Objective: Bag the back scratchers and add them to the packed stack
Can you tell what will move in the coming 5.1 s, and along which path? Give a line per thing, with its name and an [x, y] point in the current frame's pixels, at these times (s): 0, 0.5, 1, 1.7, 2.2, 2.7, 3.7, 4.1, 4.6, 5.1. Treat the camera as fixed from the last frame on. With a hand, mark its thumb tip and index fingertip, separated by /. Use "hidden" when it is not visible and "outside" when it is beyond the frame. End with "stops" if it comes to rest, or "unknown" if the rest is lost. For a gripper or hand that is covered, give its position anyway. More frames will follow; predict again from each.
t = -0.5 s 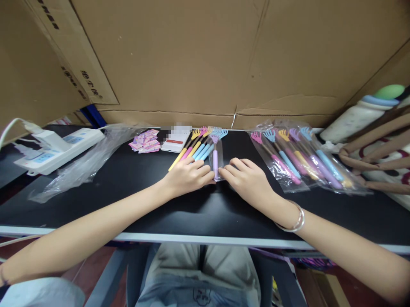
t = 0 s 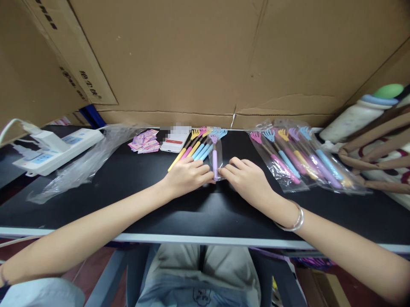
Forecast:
purple back scratcher in clear bag: [215, 155] [214, 155] [215, 153] [214, 151] [216, 150] [222, 147] [235, 124] [235, 124] [228, 133] [226, 141]
left hand: [217, 179]/[205, 176] [215, 178]/[203, 170] [217, 176]/[211, 165] [215, 166]/[214, 166] [219, 168]/[228, 158] [222, 174]/[221, 155] [218, 170]/[211, 172] [217, 169]/[212, 172] [216, 173]/[212, 173] [218, 176]/[214, 175]
right hand: [225, 171]/[225, 176] [216, 182]/[221, 175] [221, 172]/[225, 174] [218, 175]/[219, 175] [220, 163]/[212, 178] [219, 170]/[218, 178] [221, 173]/[217, 172] [220, 173]/[217, 173] [219, 174]/[220, 168] [219, 173]/[221, 162]

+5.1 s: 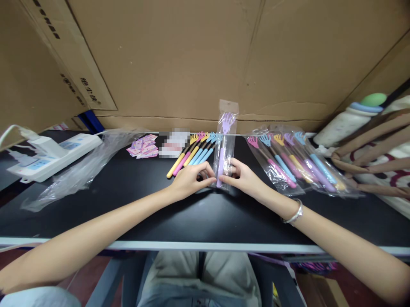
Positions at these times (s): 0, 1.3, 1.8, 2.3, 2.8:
purple back scratcher in clear bag: [224, 147] hidden [304, 159] stops
left hand: [216, 181]/[212, 179] [211, 183]/[216, 187] stops

